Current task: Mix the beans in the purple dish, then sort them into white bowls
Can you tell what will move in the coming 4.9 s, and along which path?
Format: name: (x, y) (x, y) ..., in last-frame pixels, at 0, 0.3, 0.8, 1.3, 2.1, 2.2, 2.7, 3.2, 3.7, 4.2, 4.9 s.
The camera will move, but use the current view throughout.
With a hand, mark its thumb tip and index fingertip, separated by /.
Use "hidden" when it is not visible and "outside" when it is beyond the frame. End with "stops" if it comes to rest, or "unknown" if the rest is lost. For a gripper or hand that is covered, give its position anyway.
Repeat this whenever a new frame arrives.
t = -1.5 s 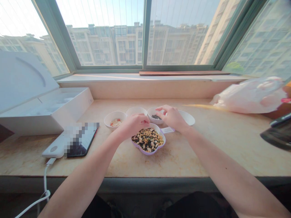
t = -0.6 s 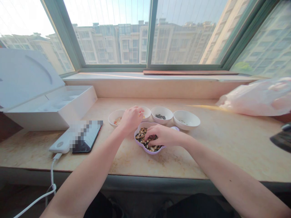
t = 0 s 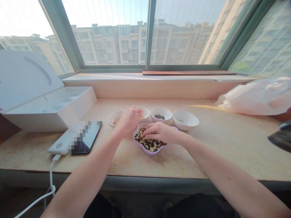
pale peanut: (144, 134) (150, 120) (149, 116) (122, 118) hidden hidden hidden hidden hidden hidden hidden
yellow soybean: hidden hidden hidden hidden (147, 127) (149, 123) (151, 117) (142, 115) hidden hidden hidden
yellow soybean: hidden hidden hidden hidden hidden hidden hidden hidden (145, 131) (148, 124) (150, 118)
left hand: (141, 113)/(142, 115) (150, 116)/(152, 119) (148, 114)/(151, 116) (120, 120)/(122, 122) (128, 114)/(129, 116) (135, 114)/(138, 115) (153, 118)/(153, 120) (140, 114)/(140, 118) (140, 114)/(141, 118) (144, 114)/(146, 116) (151, 119)/(155, 118)
right hand: (145, 137)/(142, 140) (148, 123)/(144, 125) (150, 120)/(147, 122) (151, 134)/(146, 137) (148, 128)/(144, 124) (148, 124)/(145, 117) (150, 115)/(146, 114) (150, 136)/(143, 137) (149, 134)/(143, 136) (148, 128)/(144, 126) (152, 120)/(151, 116)

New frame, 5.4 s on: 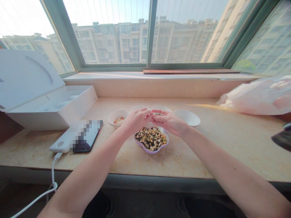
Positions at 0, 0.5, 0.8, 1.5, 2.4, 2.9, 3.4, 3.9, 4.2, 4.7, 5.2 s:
yellow soybean: (151, 115) (141, 114) hidden hidden hidden hidden hidden hidden hidden hidden hidden
small green bean: hidden hidden hidden hidden hidden (142, 132) (162, 111) (180, 116) hidden hidden hidden
yellow soybean: hidden hidden hidden hidden hidden hidden hidden hidden (154, 134) (152, 126) (140, 114)
left hand: (151, 117)/(152, 120) (141, 113)/(141, 117) (139, 112)/(141, 115) (142, 115)/(145, 117) (142, 115)/(145, 115) (143, 115)/(146, 116) (149, 130)/(151, 135) (150, 137)/(154, 142) (150, 135)/(153, 141) (151, 128)/(151, 131) (140, 113)/(139, 118)
right hand: (153, 119)/(151, 112) (152, 132)/(144, 132) (147, 141)/(143, 140) (148, 141)/(144, 142) (148, 138)/(142, 139) (149, 136)/(142, 138) (162, 113)/(160, 113) (182, 118)/(179, 118) (180, 117)/(178, 117) (176, 109)/(175, 110) (148, 141)/(144, 139)

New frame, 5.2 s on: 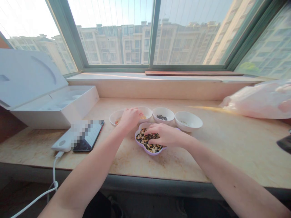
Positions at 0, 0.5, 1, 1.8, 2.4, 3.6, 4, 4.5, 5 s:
black bean: hidden (146, 137) (158, 116) (160, 116) hidden hidden hidden hidden hidden
yellow soybean: hidden hidden hidden hidden (153, 137) (141, 114) hidden hidden hidden
small green bean: hidden hidden hidden hidden hidden hidden hidden (146, 135) (177, 111)
left hand: (142, 114)/(140, 119) (143, 115)/(143, 120) (146, 120)/(149, 124) (148, 140)/(153, 143) (149, 139)/(152, 143) (140, 112)/(141, 115) (141, 115)/(143, 116) (141, 115)/(144, 116) (150, 136)/(155, 140)
right hand: (149, 142)/(145, 140) (148, 140)/(144, 142) (157, 116)/(156, 119) (161, 116)/(159, 117) (161, 116)/(158, 117) (151, 144)/(146, 144) (152, 140)/(146, 143) (150, 138)/(144, 138) (180, 110)/(175, 109)

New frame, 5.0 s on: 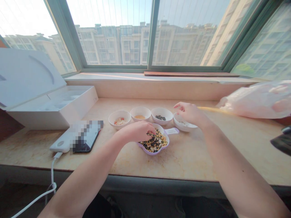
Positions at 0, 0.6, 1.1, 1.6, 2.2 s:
yellow soybean: hidden (153, 136) (145, 115) (140, 113) hidden
left hand: (149, 136)/(154, 140) (149, 137)/(152, 142) (144, 115)/(147, 117) (138, 113)/(142, 111) (140, 114)/(144, 113)
right hand: (179, 110)/(174, 109) (184, 117)/(179, 116) (165, 115)/(163, 115) (158, 138)/(148, 138) (151, 136)/(144, 136)

